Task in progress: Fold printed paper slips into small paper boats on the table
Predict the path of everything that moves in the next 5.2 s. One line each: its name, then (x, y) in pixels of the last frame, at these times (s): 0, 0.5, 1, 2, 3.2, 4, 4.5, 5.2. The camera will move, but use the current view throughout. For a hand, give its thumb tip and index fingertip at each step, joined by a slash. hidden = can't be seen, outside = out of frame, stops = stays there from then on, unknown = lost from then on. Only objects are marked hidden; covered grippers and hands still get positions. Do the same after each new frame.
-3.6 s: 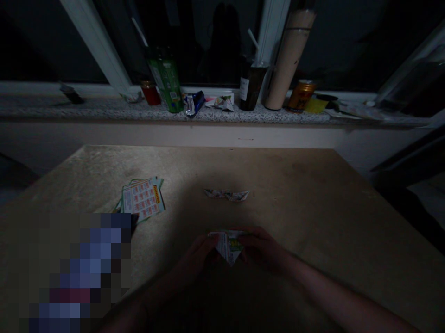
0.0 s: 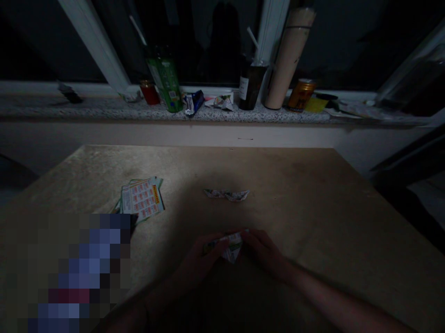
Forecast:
folded printed paper slip: (231, 245) (232, 246) (234, 243) (232, 241) (230, 244) (228, 240) (226, 237) (225, 234)
left hand: (226, 240)/(223, 238) (223, 242)/(223, 239) (220, 237)/(224, 240) (225, 234)/(227, 237) (227, 237)/(227, 242) (218, 233)/(221, 240) (215, 229)/(218, 235) (211, 224)/(213, 231)
right hand: (242, 231)/(228, 240) (237, 234)/(241, 255) (239, 231)/(236, 238) (233, 237)/(234, 241) (231, 238)/(228, 240) (233, 237)/(231, 237) (234, 233)/(233, 233) (238, 229)/(236, 232)

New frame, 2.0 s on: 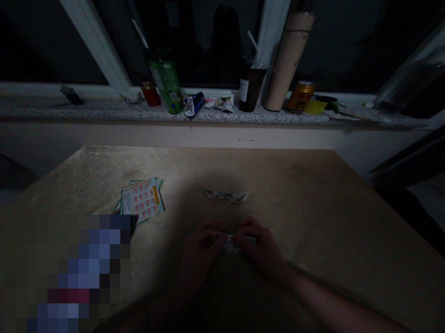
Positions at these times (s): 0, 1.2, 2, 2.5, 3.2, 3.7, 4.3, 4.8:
folded printed paper slip: (232, 242) (230, 246) (228, 242) (226, 239) (225, 235) (224, 233) (223, 235) (227, 230)
left hand: (225, 236)/(227, 239) (227, 239)/(227, 243) (218, 234)/(220, 241) (215, 230)/(217, 237) (211, 225)/(212, 232) (208, 224)/(210, 231) (205, 223)/(210, 229) (205, 223)/(212, 217)
right hand: (233, 238)/(234, 242) (231, 239)/(228, 241) (233, 238)/(231, 238) (234, 235)/(233, 235) (238, 230)/(236, 233) (240, 227)/(239, 232) (242, 230)/(240, 232) (247, 238)/(245, 243)

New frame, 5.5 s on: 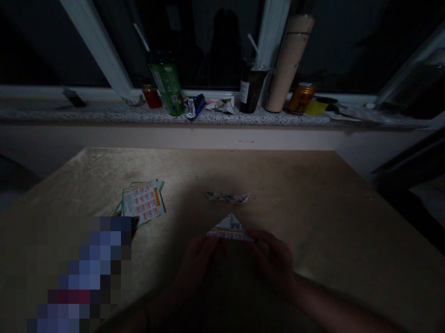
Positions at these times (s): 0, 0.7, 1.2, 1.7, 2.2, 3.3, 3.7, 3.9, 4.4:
left hand: (217, 233)/(221, 249) (225, 239)/(223, 255) (230, 245)/(225, 257) (232, 236)/(227, 264) (235, 235)/(230, 261) (232, 234)/(234, 261) (229, 227)/(232, 255) stops
right hand: (252, 243)/(246, 236) (241, 242)/(246, 243) (242, 236)/(244, 261) (248, 226)/(242, 254) (245, 232)/(244, 259) (242, 234)/(242, 256) (244, 229)/(249, 247) (245, 228)/(247, 250) (249, 228)/(253, 250)

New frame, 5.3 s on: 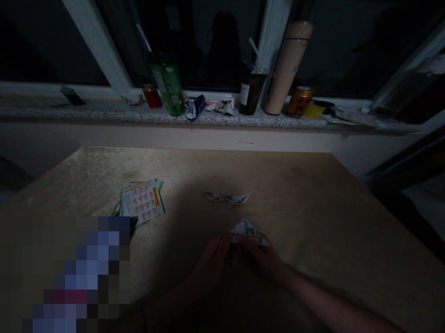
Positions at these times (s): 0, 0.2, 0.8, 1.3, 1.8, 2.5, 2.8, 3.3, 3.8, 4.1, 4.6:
left hand: (229, 233)/(231, 260) (229, 231)/(232, 259) (225, 229)/(232, 254) (228, 230)/(231, 258) (232, 234)/(231, 253) (229, 230)/(228, 257) (226, 235)/(229, 246) (226, 236)/(231, 243) (227, 240)/(228, 247) (228, 237)/(224, 252) (223, 237)/(225, 237)

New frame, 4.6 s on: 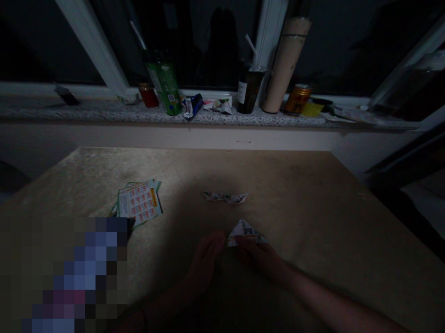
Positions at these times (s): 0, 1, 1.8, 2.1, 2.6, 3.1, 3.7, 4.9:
folded printed paper slip: (243, 234) (246, 232) (244, 233) (245, 233) (240, 234) (230, 236) (231, 231) (236, 239)
left hand: (221, 238)/(223, 237) (235, 237)/(239, 227) (244, 249)/(247, 232) (244, 248)/(250, 237) (234, 236)/(238, 251) unknown
right hand: (237, 236)/(244, 256) (247, 238)/(249, 226) (250, 239)/(250, 224) (249, 238)/(247, 223) (250, 238)/(244, 220) (242, 245)/(232, 233) (250, 229)/(244, 214) (236, 237)/(238, 254)

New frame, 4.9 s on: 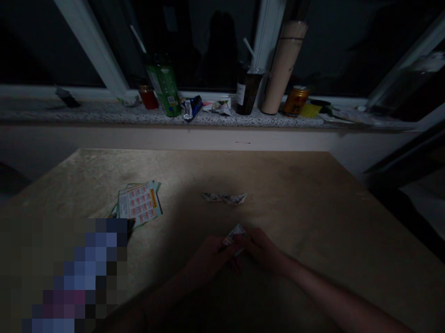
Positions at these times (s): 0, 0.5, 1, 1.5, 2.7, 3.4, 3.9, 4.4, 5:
folded printed paper slip: (235, 240) (237, 243) (238, 246) (240, 251) (239, 248) (235, 241) (234, 237) (232, 233) (235, 234)
left hand: (241, 243)/(240, 267) (244, 247)/(240, 275) (244, 249)/(240, 277) (231, 239)/(244, 280) (232, 237)/(237, 269) (243, 249)/(239, 267) (240, 242)/(236, 262) (222, 226)/(224, 252) (225, 229)/(226, 249)
right hand: (236, 237)/(237, 255) (236, 234)/(237, 243) (232, 240)/(232, 244) (232, 236)/(231, 242) (239, 229)/(239, 236) (237, 230)/(236, 242) (236, 232)/(231, 242) (233, 239)/(234, 241) (230, 252)/(234, 265)

